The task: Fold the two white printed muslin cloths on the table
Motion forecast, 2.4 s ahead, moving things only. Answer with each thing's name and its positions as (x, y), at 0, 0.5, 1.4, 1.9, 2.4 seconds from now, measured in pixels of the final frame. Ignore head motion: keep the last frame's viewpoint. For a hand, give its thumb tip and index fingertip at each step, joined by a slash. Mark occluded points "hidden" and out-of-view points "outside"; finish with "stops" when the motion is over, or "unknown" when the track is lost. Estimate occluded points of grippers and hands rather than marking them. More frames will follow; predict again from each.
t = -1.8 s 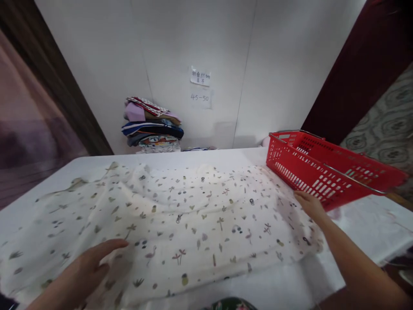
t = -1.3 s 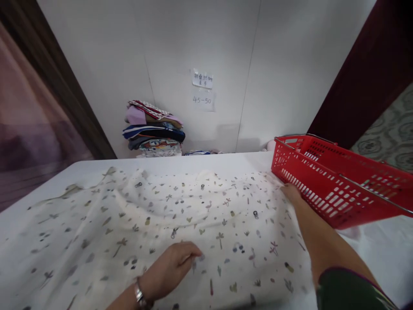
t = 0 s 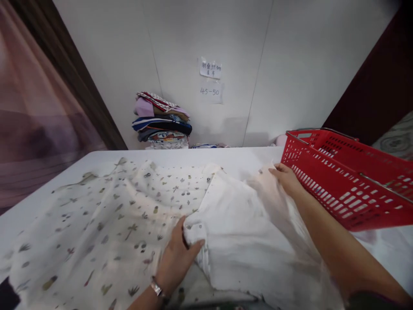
left hand: (200, 238)/(188, 217) (200, 240)/(195, 238) (210, 242)/(214, 240) (215, 240)/(210, 240) (218, 241)/(213, 241)
right hand: (269, 170)/(270, 172) (239, 222)/(241, 220) (219, 241)/(218, 241) (221, 244)/(216, 243) (220, 247)/(218, 246)

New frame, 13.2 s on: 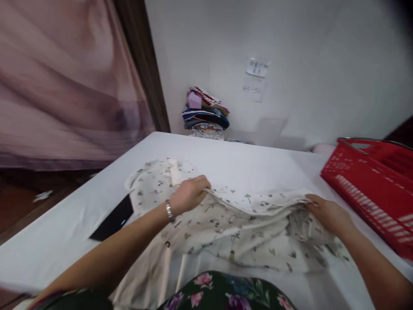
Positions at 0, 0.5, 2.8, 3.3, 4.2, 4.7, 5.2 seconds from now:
white printed muslin cloth: (229, 224) (233, 229) (234, 215) (235, 214) (225, 219) stops
left hand: (205, 191)/(210, 192) (232, 203)/(236, 196) (161, 175)/(160, 166) (187, 175)/(183, 177) (142, 213)/(136, 220) (138, 216)/(134, 222) (136, 217)/(133, 227)
right hand: (306, 204)/(305, 197) (234, 208)/(232, 209) (233, 238)/(233, 247) unknown

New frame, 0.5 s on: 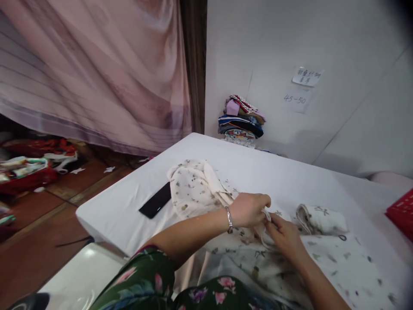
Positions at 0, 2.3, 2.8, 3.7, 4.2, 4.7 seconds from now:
white printed muslin cloth: (261, 241) (263, 227) (261, 227) (251, 228) stops
left hand: (264, 214)/(269, 207) (197, 170)/(197, 161) (218, 175)/(215, 176) (178, 200)/(173, 204) (174, 201)/(171, 205) (173, 202)/(170, 210)
right hand: (265, 220)/(261, 220) (260, 252)/(258, 261) unknown

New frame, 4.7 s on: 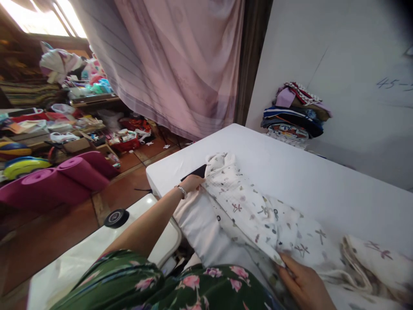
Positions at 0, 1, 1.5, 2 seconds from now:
white printed muslin cloth: (281, 232) (277, 232) (272, 229) (270, 231)
left hand: (206, 180)/(202, 186) (205, 175)/(205, 173) (207, 160)/(209, 158) (208, 161)/(213, 157)

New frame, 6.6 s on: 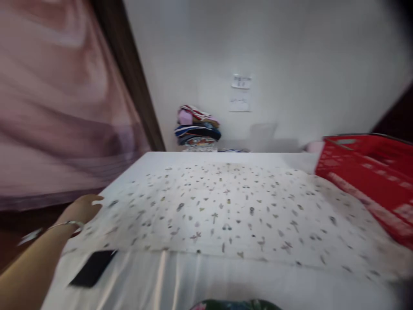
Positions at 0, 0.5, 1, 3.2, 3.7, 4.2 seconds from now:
white printed muslin cloth: (226, 211) (195, 200) (184, 205) (206, 199) (208, 201) hidden
left hand: (100, 201)/(105, 202) (244, 191)/(244, 199) (239, 221)/(239, 216) (263, 207)/(265, 202) (217, 206)/(216, 199) (217, 207)/(217, 199)

